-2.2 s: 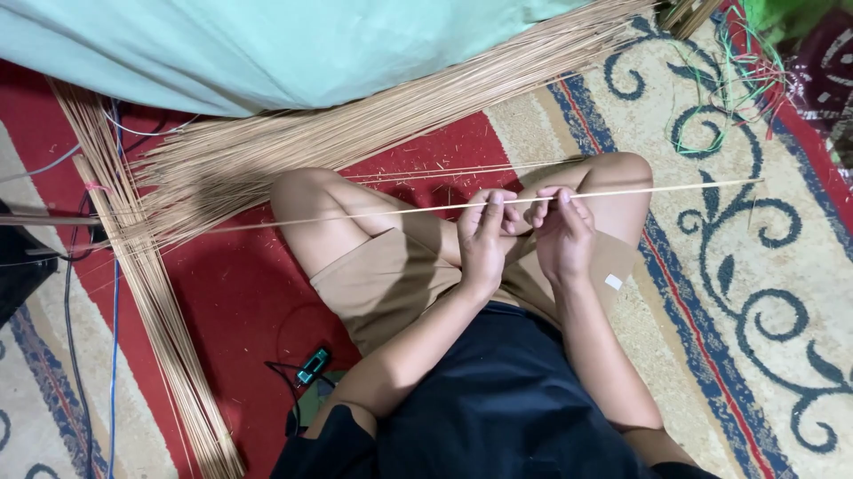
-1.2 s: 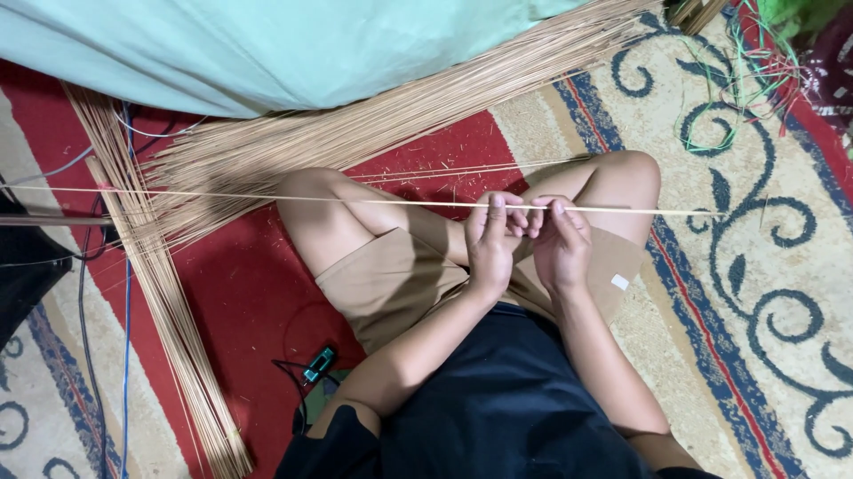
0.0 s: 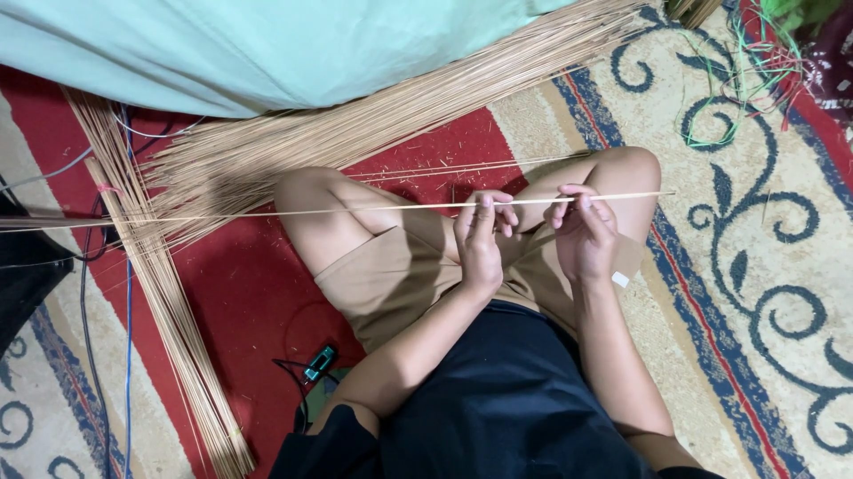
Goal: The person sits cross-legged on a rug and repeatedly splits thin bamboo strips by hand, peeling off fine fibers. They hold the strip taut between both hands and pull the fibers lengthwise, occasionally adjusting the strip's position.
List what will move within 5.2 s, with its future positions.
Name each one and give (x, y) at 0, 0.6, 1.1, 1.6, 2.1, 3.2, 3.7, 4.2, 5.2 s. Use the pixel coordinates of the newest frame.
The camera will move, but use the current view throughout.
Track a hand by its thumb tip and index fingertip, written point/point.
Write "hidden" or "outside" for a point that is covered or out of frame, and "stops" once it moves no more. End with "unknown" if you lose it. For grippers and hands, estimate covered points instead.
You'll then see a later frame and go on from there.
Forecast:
thin bamboo strip: (353, 209) (361, 203) (383, 204) (364, 202) (426, 206) (482, 202) (496, 205) (496, 202) (480, 210)
right hand: (586, 198)/(564, 187) (634, 190)/(611, 188) (593, 195)/(574, 194) (593, 197)/(570, 197) (583, 199)/(562, 199) (609, 195)/(586, 196) (583, 198)/(561, 201) (584, 197)/(562, 197) (628, 199)/(607, 204)

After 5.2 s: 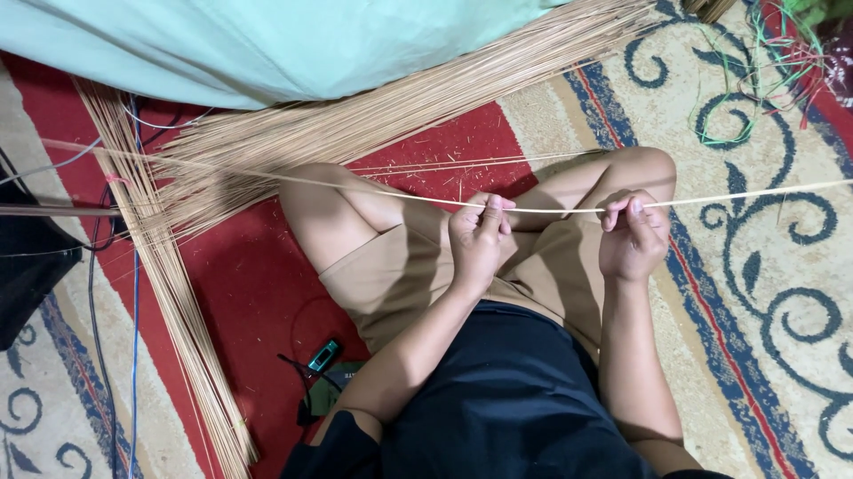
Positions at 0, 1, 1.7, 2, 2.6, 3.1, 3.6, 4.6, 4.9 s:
thin bamboo strip: (486, 208) (507, 198) (484, 206) (447, 203) (441, 212) (413, 212) (433, 210) (466, 226) (522, 212)
left hand: (496, 196)/(513, 206) (476, 184)/(498, 191) (492, 194)/(509, 198) (467, 192)/(485, 197) (470, 197)/(490, 203) (496, 201)/(510, 204) (493, 202)/(503, 202) (540, 213)/(549, 213) (479, 197)/(498, 200)
right hand: (637, 198)/(615, 204) (612, 193)/(593, 197) (593, 202)/(571, 202) (621, 201)/(597, 198) (631, 205)/(609, 206) (603, 208)/(581, 206) (642, 206)/(620, 203) (595, 213)/(583, 220) (632, 212)/(611, 212)

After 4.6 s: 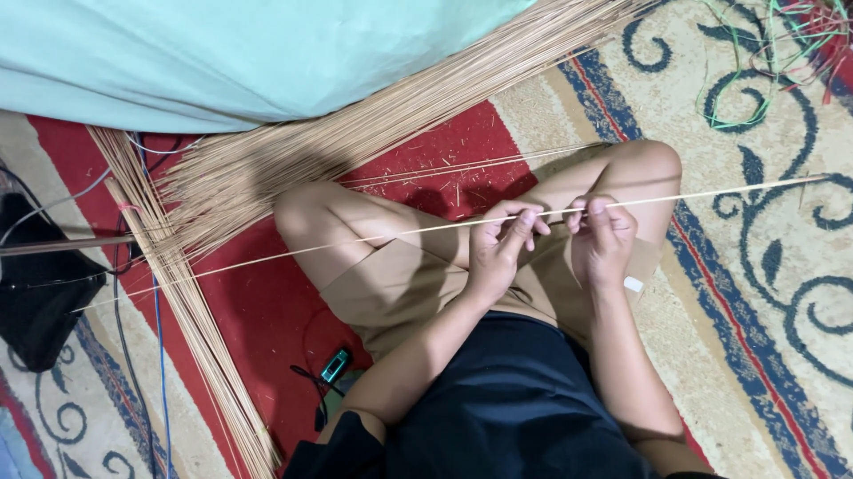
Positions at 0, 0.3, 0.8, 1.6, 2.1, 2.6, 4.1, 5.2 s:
thin bamboo strip: (460, 225) (517, 206) (449, 202) (502, 206) (438, 214) (444, 216) (345, 167) (386, 185)
left hand: (532, 209)/(542, 208) (470, 195)/(490, 196) (501, 199)/(512, 194) (476, 197)/(503, 200) (505, 203)/(518, 205) (494, 206)/(506, 213) (415, 159)/(430, 172) (458, 181)/(453, 170)
right hand: (596, 202)/(583, 210) (634, 198)/(612, 200) (645, 198)/(622, 197) (656, 199)/(637, 206) (610, 200)/(598, 208) (626, 197)/(613, 206) (540, 146)/(538, 144) (533, 165)/(531, 155)

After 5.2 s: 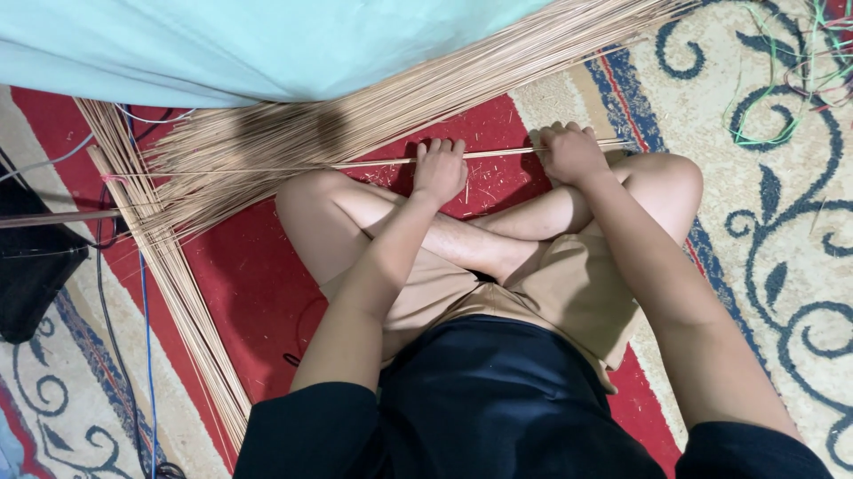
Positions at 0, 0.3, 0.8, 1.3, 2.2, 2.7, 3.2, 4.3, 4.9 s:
small bunch of bamboo strips: (429, 158) (435, 150) (432, 145) (427, 147) (424, 157) (422, 160) (412, 157) (384, 169) (384, 169)
left hand: (463, 164)/(458, 151) (468, 155)/(461, 148) (463, 149)/(456, 144) (462, 149)/(453, 146) (465, 166)/(461, 158) (462, 165)/(462, 158) (449, 149)/(449, 133) (415, 121)/(415, 119) (414, 122)/(415, 120)
right hand: (544, 152)/(541, 141) (555, 151)/(546, 141) (574, 143)/(565, 134) (628, 103)/(606, 105) (543, 147)/(544, 145) (539, 156)/(539, 149) (526, 141)/(539, 125) (466, 108)/(463, 102) (457, 102)/(461, 100)

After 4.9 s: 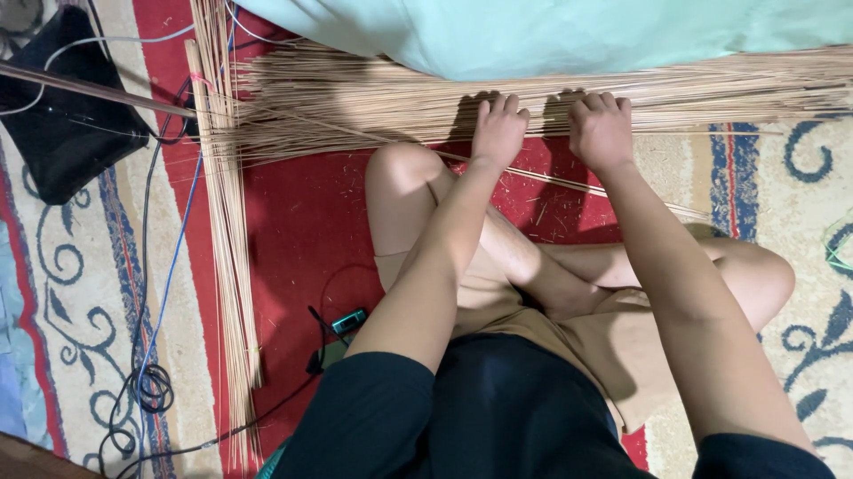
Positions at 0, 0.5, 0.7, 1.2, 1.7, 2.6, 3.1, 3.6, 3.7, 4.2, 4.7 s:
thin bamboo strip: hidden hidden hidden (560, 62) (599, 7) (607, 120) (629, 156) (620, 185) (604, 181) (648, 210) (604, 192)
left hand: (521, 121)/(523, 119) (500, 112)/(516, 94) (497, 98)/(511, 86) (506, 73)/(517, 65) (535, 26)/outside (601, 125)/(611, 119) (633, 179)/(625, 146) (646, 180)/(653, 182) (651, 185)/(657, 186) (643, 189)/(649, 196) (651, 194)/(642, 216)
right hand: (572, 117)/(577, 116) (599, 103)/(590, 93) (617, 91)/(602, 81) (637, 66)/(633, 66) (707, 25)/(703, 27) (764, 158)/(740, 140) (781, 215)/(760, 207) (743, 230)/(720, 219) (734, 230)/(711, 219) (728, 233)/(704, 227) (703, 239)/(689, 232)

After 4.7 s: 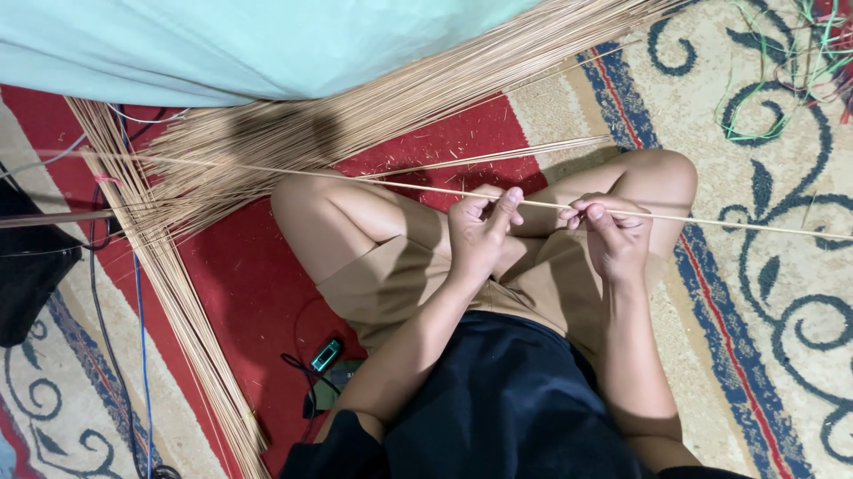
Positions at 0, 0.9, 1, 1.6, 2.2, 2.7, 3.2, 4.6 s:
thin bamboo strip: (486, 197) (428, 188) (395, 191) (382, 198) (393, 194) (406, 192) (431, 192) (466, 195)
left hand: (519, 190)/(522, 210) (526, 189)/(527, 187) (543, 195)/(547, 193) (541, 203)/(547, 202) (537, 205)/(540, 198) (524, 199)/(528, 200) (514, 196)/(519, 199) (506, 193)/(509, 202)
right hand: (591, 207)/(577, 205) (625, 194)/(605, 191) (595, 198)/(581, 196) (595, 200)/(579, 197) (603, 196)/(588, 202) (607, 200)/(579, 202) (595, 214)/(571, 200) (583, 219)/(580, 197)

